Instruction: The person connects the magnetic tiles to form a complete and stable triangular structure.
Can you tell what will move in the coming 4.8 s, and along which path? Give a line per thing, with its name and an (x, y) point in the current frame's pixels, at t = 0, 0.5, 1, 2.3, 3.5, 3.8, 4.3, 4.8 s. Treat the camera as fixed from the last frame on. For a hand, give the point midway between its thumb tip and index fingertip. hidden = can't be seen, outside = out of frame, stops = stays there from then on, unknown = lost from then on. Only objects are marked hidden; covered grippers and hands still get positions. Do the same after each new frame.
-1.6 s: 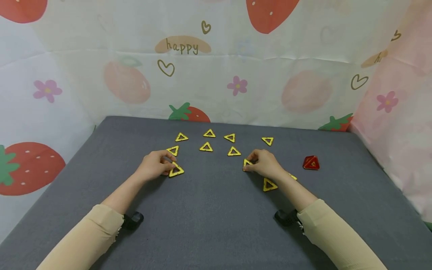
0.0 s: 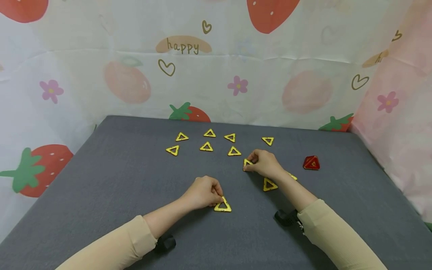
yellow and red triangular magnetic tile: (247, 165) (247, 165) (247, 164) (238, 183) (232, 199) stops
right hand: (242, 162) (242, 162) (242, 162) (234, 177) (229, 193) (228, 195) (226, 197) (225, 198)

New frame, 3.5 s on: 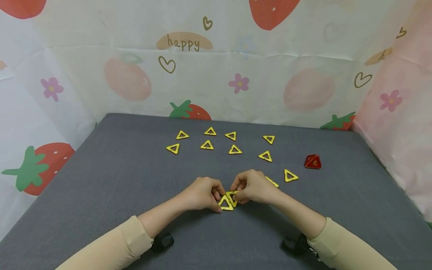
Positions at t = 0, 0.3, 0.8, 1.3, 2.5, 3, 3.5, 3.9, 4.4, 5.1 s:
yellow and red triangular magnetic tile: (173, 149) (173, 149) (173, 149) (173, 149) (173, 149) (173, 149) (174, 148) (173, 148) (172, 148) (184, 155)
left hand: (220, 199) (220, 200) (220, 200) (220, 200) (184, 151) (172, 142) (175, 145) (175, 146) (175, 146) (183, 152)

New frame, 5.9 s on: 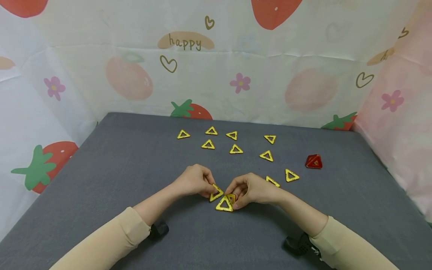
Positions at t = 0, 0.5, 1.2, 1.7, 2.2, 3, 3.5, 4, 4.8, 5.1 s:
yellow and red triangular magnetic tile: (216, 194) (220, 198) (222, 200) stops
left hand: (213, 186) (217, 193) (220, 197) (222, 198) (222, 197) (221, 198) (212, 183) (188, 147) (179, 129) (183, 131)

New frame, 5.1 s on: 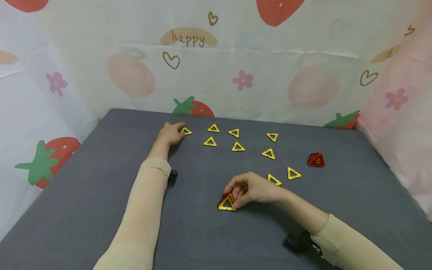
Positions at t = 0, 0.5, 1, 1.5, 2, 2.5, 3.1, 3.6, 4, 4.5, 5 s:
yellow and red triangular magnetic tile: (186, 131) (186, 134) (183, 135) (190, 135) (199, 148) (213, 164) (223, 191) (228, 202) stops
left hand: (185, 128) (184, 131) (184, 133) (190, 136) (198, 144) (211, 160) (218, 183) (224, 195) stops

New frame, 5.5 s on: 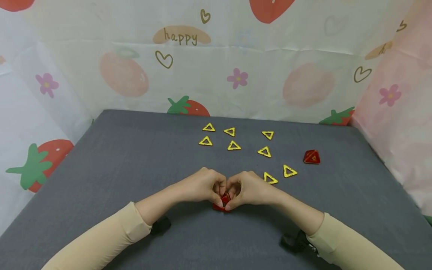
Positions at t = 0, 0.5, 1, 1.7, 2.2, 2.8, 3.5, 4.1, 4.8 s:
yellow and red triangular magnetic tile: (222, 208) (222, 208) (223, 208) (223, 207) (224, 208) (223, 207) (223, 207) (222, 207) (241, 179)
yellow and red triangular magnetic tile: (227, 200) (227, 200) (227, 200) (227, 201) (227, 201) (227, 201) (227, 201) (227, 201) (245, 174)
yellow and red triangular magnetic tile: (219, 202) (220, 202) (220, 202) (219, 201) (220, 202) (219, 201) (218, 202) (219, 202) (237, 174)
yellow and red triangular magnetic tile: (222, 205) (223, 204) (224, 205) (224, 204) (224, 205) (223, 203) (223, 204) (223, 204) (243, 177)
left hand: (219, 197) (217, 197) (218, 196) (221, 200) (221, 200) (222, 200) (221, 193) (221, 191) (206, 178)
right hand: (222, 198) (223, 198) (222, 197) (223, 199) (225, 201) (225, 200) (222, 199) (221, 197) (238, 170)

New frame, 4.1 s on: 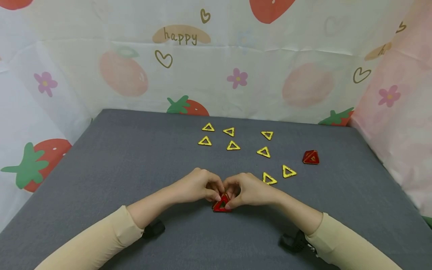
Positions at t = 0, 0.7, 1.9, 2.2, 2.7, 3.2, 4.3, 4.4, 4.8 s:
yellow and red triangular magnetic tile: (221, 208) (241, 179) (334, 156) (332, 160) stops
yellow and red triangular magnetic tile: (226, 201) (245, 174) (337, 152) (335, 157) stops
yellow and red triangular magnetic tile: (218, 202) (237, 174) (330, 152) (329, 158) stops
yellow and red triangular magnetic tile: (222, 205) (242, 177) (334, 154) (332, 158) stops
left hand: (220, 191) (205, 178) (203, 179) (203, 179) (203, 178) (202, 178) (203, 176) (203, 175) (202, 170)
right hand: (221, 197) (237, 171) (324, 148) (324, 152) (325, 153) (322, 153) (321, 140) (316, 137) (293, 133)

